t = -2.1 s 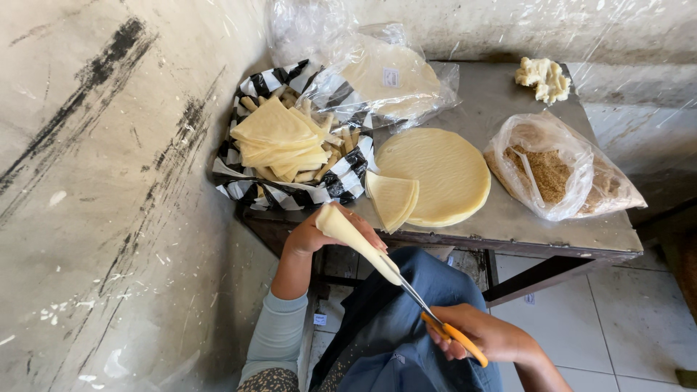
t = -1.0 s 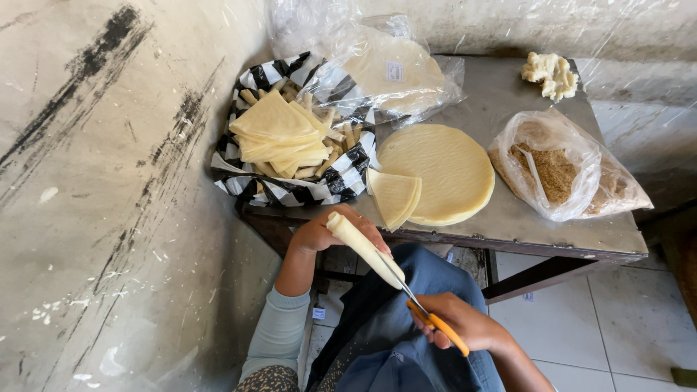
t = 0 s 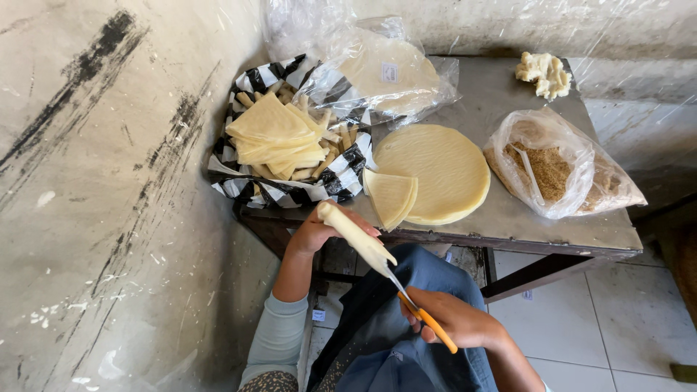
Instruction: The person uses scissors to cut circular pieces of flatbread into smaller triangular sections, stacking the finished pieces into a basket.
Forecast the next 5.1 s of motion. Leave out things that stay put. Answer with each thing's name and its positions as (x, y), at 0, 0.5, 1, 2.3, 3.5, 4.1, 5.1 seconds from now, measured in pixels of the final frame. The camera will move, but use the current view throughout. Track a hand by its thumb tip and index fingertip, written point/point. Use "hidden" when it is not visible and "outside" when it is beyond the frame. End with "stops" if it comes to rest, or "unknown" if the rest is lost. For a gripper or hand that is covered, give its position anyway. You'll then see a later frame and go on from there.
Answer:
orange-handled scissors: (417, 310) (408, 297) (405, 300) (396, 290) (427, 301) (427, 286) (476, 184)
small folded bunch of flatbread: (355, 236) (361, 239) (370, 249) (373, 245) (372, 249) (377, 247) (395, 262)
left hand: (347, 237)/(369, 230) (355, 243)/(373, 231) (361, 251)/(380, 244) (371, 252)/(378, 245) (376, 242)/(383, 242) (377, 242)/(379, 243) (393, 267)/(402, 258)
right hand: (422, 337)/(409, 316) (425, 322)/(404, 313) (426, 326)/(398, 316) (408, 316)/(401, 315) (420, 333)/(431, 309) (422, 307)/(436, 301) (399, 270)/(407, 221)

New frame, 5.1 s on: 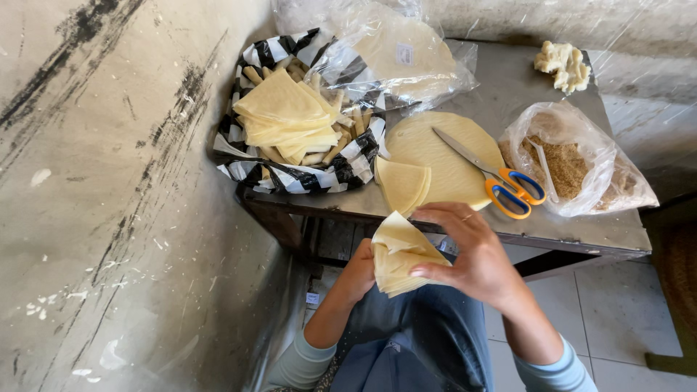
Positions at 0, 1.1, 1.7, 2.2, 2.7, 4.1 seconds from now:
small folded bunch of flatbread: (405, 257) (412, 261) (401, 287) (370, 240) (387, 177) (396, 180)
left hand: (400, 261)/(409, 251) (420, 274)/(411, 269) (394, 283)/(402, 267) (371, 235)/(377, 227) (379, 183)/(374, 169) (379, 202)/(360, 173)
right hand: (414, 267)/(425, 216) (426, 239)/(423, 235) (393, 192)/(385, 186) (409, 236)/(395, 214) (412, 193)/(401, 179) (393, 186)/(392, 158)

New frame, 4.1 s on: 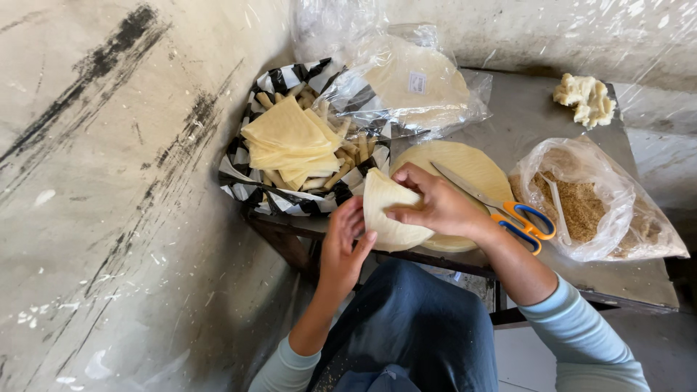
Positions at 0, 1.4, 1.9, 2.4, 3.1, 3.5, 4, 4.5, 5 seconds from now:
orange-handled scissors: (504, 211) (504, 211) (504, 211) (504, 211) (504, 211) (504, 211) (504, 211) (501, 214) (498, 137)
small folded bunch of flatbread: (390, 213) (273, 127) stops
bunch of round flatbread sheets: (457, 180) (457, 180) (457, 180) (457, 180) (457, 180) (457, 180) (457, 180) (442, 198) (443, 204)
left hand: (374, 232)/(359, 201) (415, 364)/(422, 359) (510, 362)/(544, 386) (510, 303)/(529, 281) (421, 248)/(428, 238) (426, 249)/(425, 238) (428, 245)/(426, 240) (424, 232)/(422, 229) (424, 250)/(426, 249)
right hand: (390, 217)/(392, 189) (466, 136)/(473, 132) (451, 135)/(461, 130) (448, 138)/(456, 134) (467, 183)/(469, 166) (445, 206)/(446, 197) (481, 252)/(490, 226) (509, 244)/(513, 206) (498, 156)/(491, 133)

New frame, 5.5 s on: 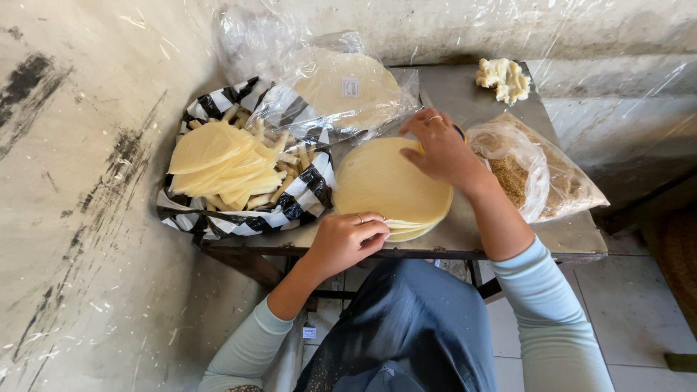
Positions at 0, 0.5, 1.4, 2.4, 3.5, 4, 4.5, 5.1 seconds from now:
left hand: (385, 235)/(383, 235) (382, 219)/(378, 216) (400, 243)/(400, 223) (396, 245)/(394, 238) (399, 238)/(403, 227) (396, 206)/(385, 170) (367, 184)/(351, 179) (368, 170)/(360, 163)
right hand: (405, 156)/(404, 134) (397, 213)/(400, 208) (396, 178)/(395, 160) (398, 178)/(395, 162) (394, 180)/(395, 174) (398, 188)/(399, 185) (404, 177)/(418, 171) (409, 170)/(418, 162)

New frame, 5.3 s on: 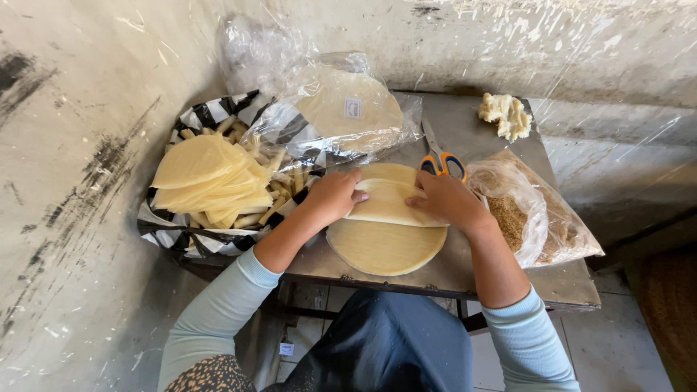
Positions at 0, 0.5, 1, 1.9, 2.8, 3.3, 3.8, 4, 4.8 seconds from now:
bunch of round flatbread sheets: (388, 199) (382, 200) (375, 197) (371, 188) (361, 191) (376, 153) (380, 144) (381, 144) (358, 129)
left hand: (369, 194)/(354, 185) (365, 197)/(366, 191) (362, 222)/(360, 215) (358, 204)/(357, 196) (307, 144)/(370, 156) (376, 144)/(380, 137) (373, 143)/(376, 133) (374, 144)/(377, 132) (352, 127)/(350, 115)
right hand: (409, 202)/(421, 187) (399, 204)/(394, 202) (378, 224)/(390, 201) (375, 212)/(382, 199) (392, 197)/(380, 187) (416, 170)/(399, 157) (420, 152)/(409, 156) (415, 154)/(411, 156) (433, 176)/(453, 168)

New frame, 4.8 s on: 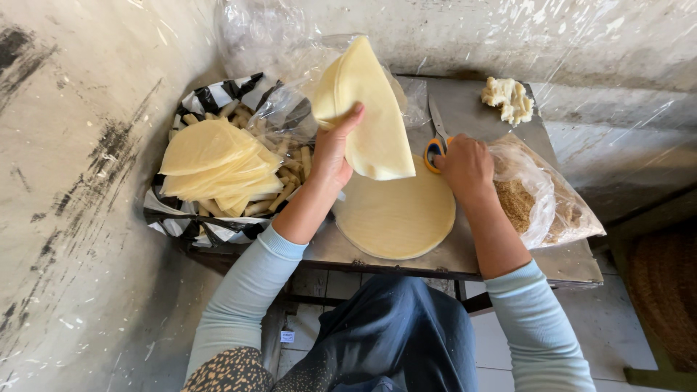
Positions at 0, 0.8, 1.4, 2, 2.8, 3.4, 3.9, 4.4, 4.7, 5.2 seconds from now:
orange-handled scissors: (438, 142) (401, 187) (401, 178) (402, 173) (399, 180) (401, 179) (392, 187) (409, 182) (400, 181) (409, 173)
bunch of round flatbread sheets: (365, 111) (302, 88) (304, 84) (290, 73) (303, 80) (311, 87) (316, 88) (340, 99) (341, 98) (352, 104)
left hand: (360, 108)/(356, 97) (285, 84)/(292, 72) (289, 82)/(295, 67) (276, 83)/(283, 63) (293, 90)/(301, 70) (305, 96)/(311, 76) (318, 103)/(331, 84) (340, 117)/(338, 93) (346, 121)/(348, 99) (355, 125)/(353, 104)
right hand: (437, 160)/(457, 152) (447, 212)/(388, 225) (441, 194)/(392, 222) (431, 195)/(410, 214) (428, 199)/(399, 213) (416, 202)/(401, 211) (431, 212)/(394, 215) (407, 194)/(397, 211) (418, 207)/(393, 220) (435, 198)/(401, 207)

